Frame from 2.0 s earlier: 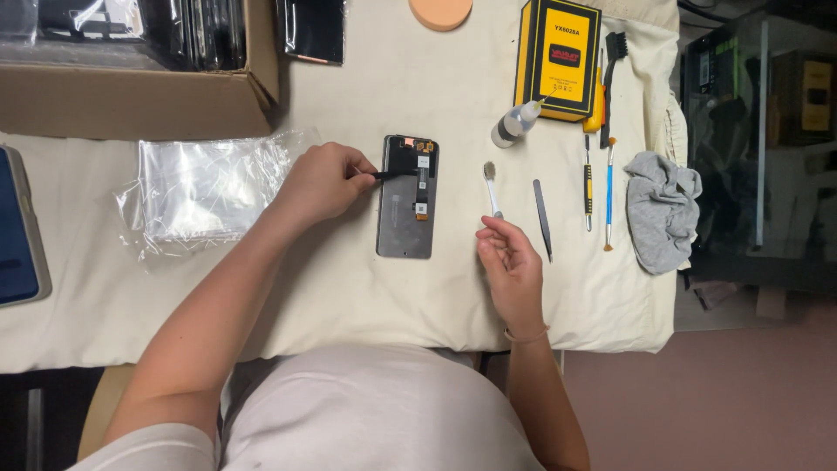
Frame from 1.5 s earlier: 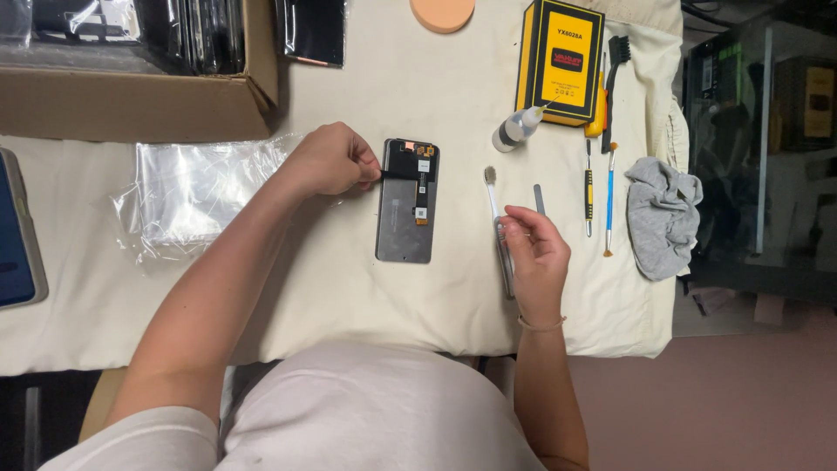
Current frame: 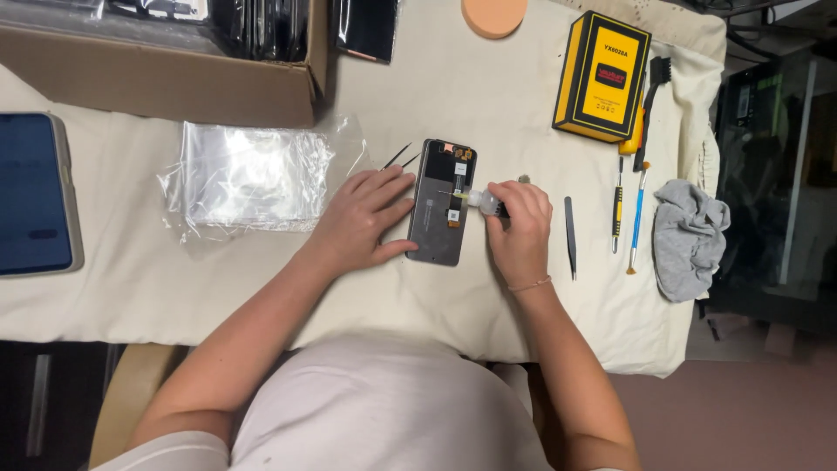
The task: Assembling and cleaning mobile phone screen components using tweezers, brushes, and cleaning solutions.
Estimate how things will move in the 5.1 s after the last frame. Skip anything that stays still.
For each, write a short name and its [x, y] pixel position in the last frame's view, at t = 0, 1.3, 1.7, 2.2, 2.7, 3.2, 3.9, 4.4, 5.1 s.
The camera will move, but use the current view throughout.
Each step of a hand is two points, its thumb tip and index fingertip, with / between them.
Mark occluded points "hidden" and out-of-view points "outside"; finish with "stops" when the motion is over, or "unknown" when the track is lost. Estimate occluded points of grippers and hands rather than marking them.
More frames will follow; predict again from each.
small clear needle-tip bottle: [489, 203] [497, 204] [487, 218] [479, 236] [491, 251] [516, 249] [565, 224] [624, 170] [588, 140]
blue double-ended brush: [638, 217] [638, 217] [638, 217] [638, 217] [638, 217] [638, 217] [638, 217] [638, 217] [660, 210]
left hand: [422, 244]/[415, 202] [421, 265]/[415, 207] [421, 266]/[415, 208] [422, 265]/[415, 207] [422, 264]/[414, 208] [403, 210]/[392, 191] [396, 202]/[387, 189] stops
right hand: [488, 211]/[490, 188] [501, 209]/[496, 192] [491, 223]/[484, 206] [486, 237]/[478, 225] [495, 248]/[488, 237] [515, 247]/[513, 236] [534, 226]/[569, 203] [589, 183]/[641, 166] [609, 194]/[636, 178]

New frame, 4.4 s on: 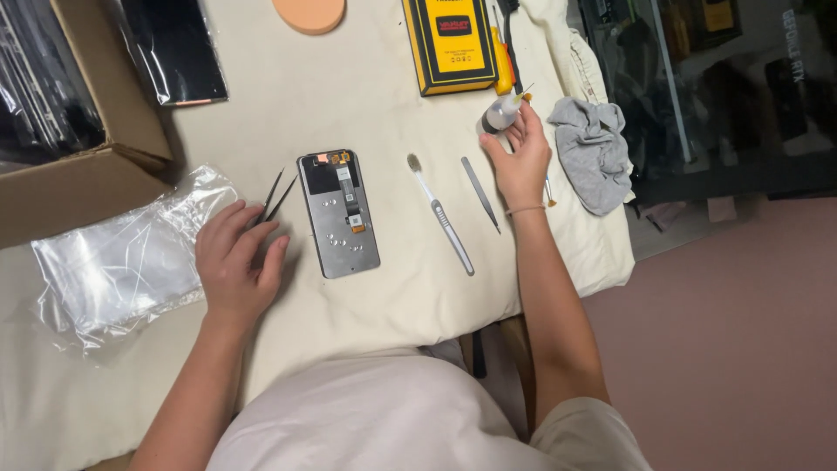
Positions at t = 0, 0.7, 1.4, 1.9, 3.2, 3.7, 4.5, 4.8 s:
small clear needle-tip bottle: [501, 114] [453, 101] stops
blue double-ended brush: [544, 181] [540, 142] [351, 265] [335, 275] [352, 192] [345, 210] stops
left hand: [287, 235]/[276, 225] [284, 231]/[273, 222] [363, 276]/[348, 231] [282, 249]/[286, 241] [339, 275]/[318, 246] stops
right hand: [480, 137]/[520, 102] [502, 140]/[520, 116] [371, 263]/[374, 261] [425, 274]/[434, 248] [344, 190]/[341, 197] [334, 209]/[331, 214] stops

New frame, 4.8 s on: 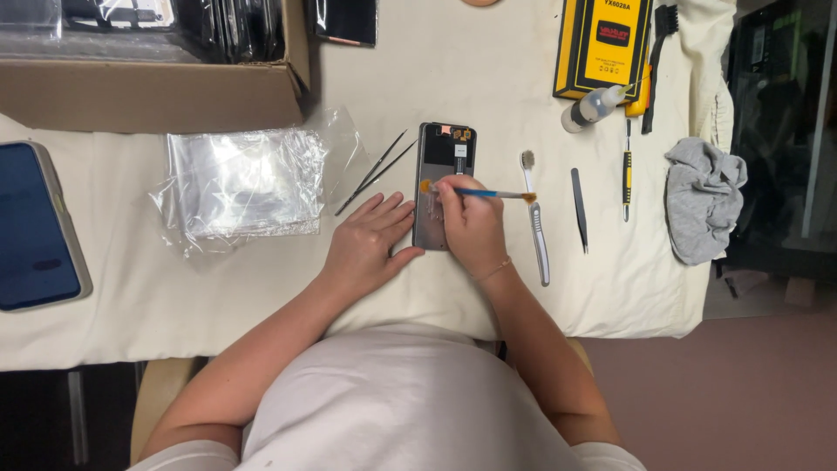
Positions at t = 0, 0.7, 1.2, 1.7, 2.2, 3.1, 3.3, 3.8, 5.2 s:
blue double-ended brush: [479, 192] [487, 223] [483, 237] [476, 234] [471, 256] [502, 233] [524, 239] [514, 245] [525, 201]
right hand: [445, 182]/[437, 187] [455, 215]/[447, 221] [451, 227]/[443, 234] [443, 218]/[435, 223] [439, 243]/[432, 248] [468, 219]/[458, 228] [493, 223]/[480, 231] [478, 230]/[467, 239] [492, 187]/[482, 193]

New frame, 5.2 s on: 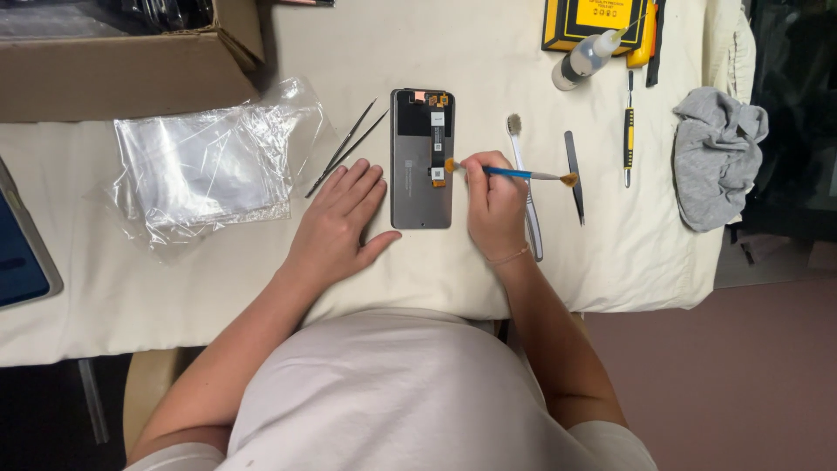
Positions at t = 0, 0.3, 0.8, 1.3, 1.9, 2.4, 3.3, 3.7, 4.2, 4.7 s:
blue double-ended brush: [511, 173] [509, 151] [517, 123] [510, 181] [478, 205] [470, 136] [447, 77] [440, 135] [446, 215] [459, 118]
right hand: [474, 159]/[464, 166] [474, 136]/[462, 145] [479, 111]/[468, 122] [472, 166]/[461, 175] [441, 188]/[433, 193] [437, 131]/[431, 134] [407, 75]/[400, 86] [403, 128]/[398, 135] [406, 215]/[401, 222] [420, 110]/[413, 104]

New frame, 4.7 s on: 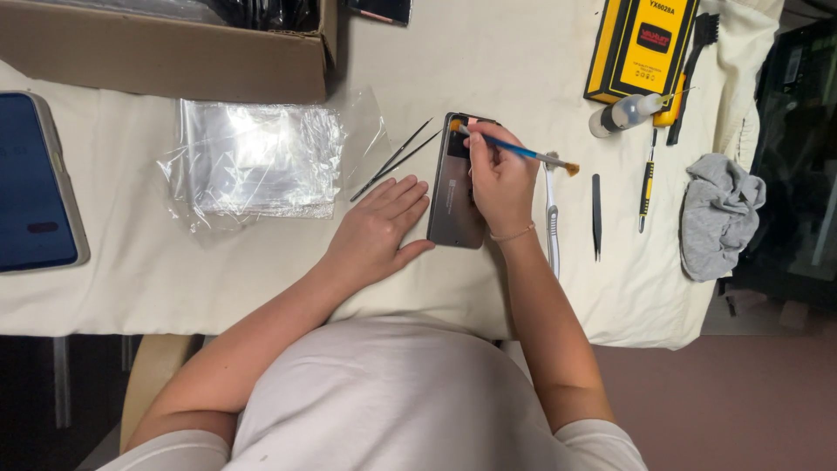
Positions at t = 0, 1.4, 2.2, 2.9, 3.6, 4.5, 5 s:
blue double-ended brush: [514, 148] [497, 153] [491, 201] [482, 254] [508, 279] [522, 282] [544, 280]
phone screen panel with flex cable: [460, 182] [460, 182] [460, 182] [460, 182] [460, 182] [478, 182] [477, 182]
right hand: [478, 135]/[472, 128] [469, 129]/[456, 122] [460, 183]/[448, 181] [452, 230]/[439, 227] [469, 257]/[461, 254] [488, 256]/[485, 253] [512, 252]/[509, 247]

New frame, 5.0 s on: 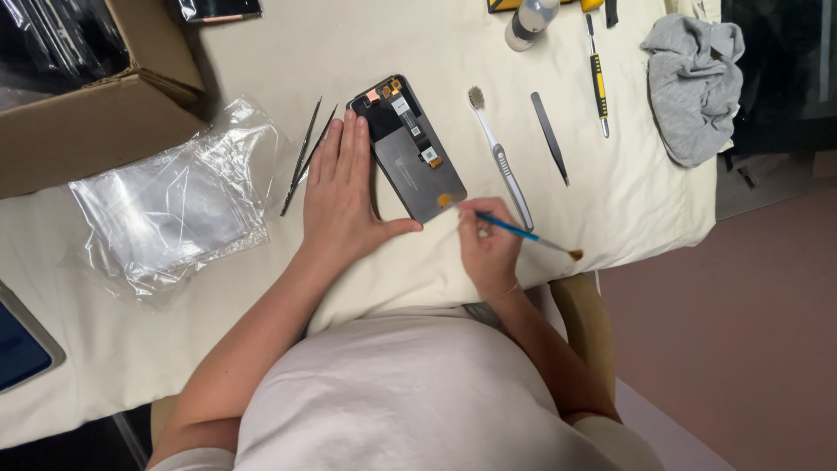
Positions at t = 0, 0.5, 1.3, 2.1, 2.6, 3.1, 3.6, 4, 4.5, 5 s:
blue double-ended brush: [510, 228] [518, 205] [467, 203] [458, 179] [436, 169] [465, 153] [524, 210] [476, 111] [510, 155] [484, 247]
right hand: [468, 209]/[464, 205] [478, 186]/[473, 181] [434, 185]/[426, 182] [420, 165]/[415, 162] [397, 162]/[390, 157] [426, 142]/[415, 136] [483, 196]/[474, 194] [434, 102]/[426, 101] [464, 150]/[456, 151] [444, 225]/[437, 223]

